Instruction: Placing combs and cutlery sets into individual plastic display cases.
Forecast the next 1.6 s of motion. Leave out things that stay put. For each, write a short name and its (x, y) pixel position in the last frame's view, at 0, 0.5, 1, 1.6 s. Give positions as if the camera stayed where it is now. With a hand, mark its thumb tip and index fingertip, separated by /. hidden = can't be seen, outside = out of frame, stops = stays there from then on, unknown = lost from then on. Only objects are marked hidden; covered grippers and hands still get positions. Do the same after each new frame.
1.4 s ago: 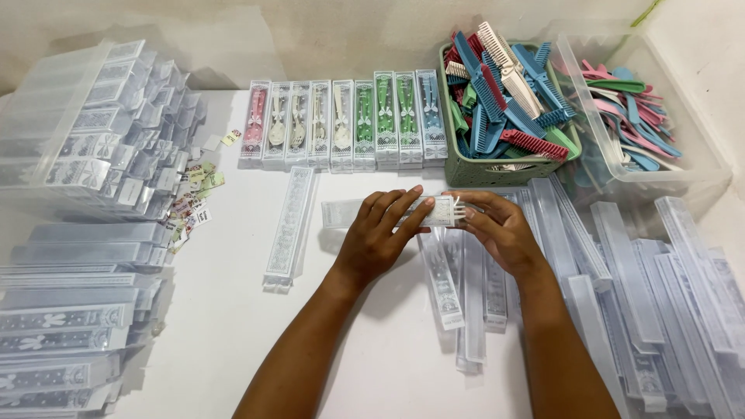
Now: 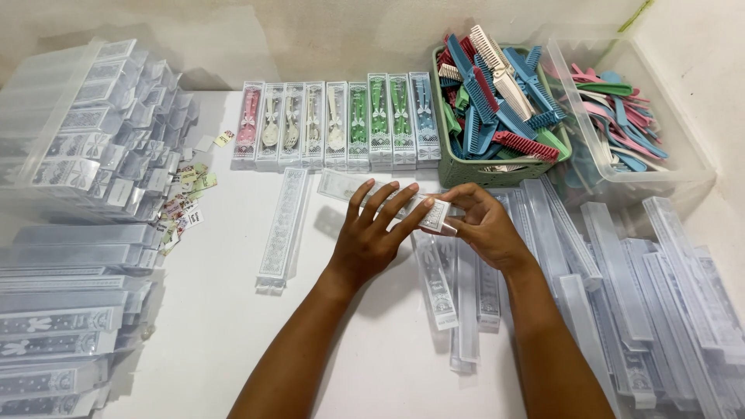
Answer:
left hand: (409, 218)/(429, 201) (397, 210)/(427, 195) (403, 213)/(426, 199) (403, 211)/(412, 192)
right hand: (447, 220)/(445, 201) (439, 213)/(444, 197) (436, 218)/(442, 206) (636, 84)/(624, 66)

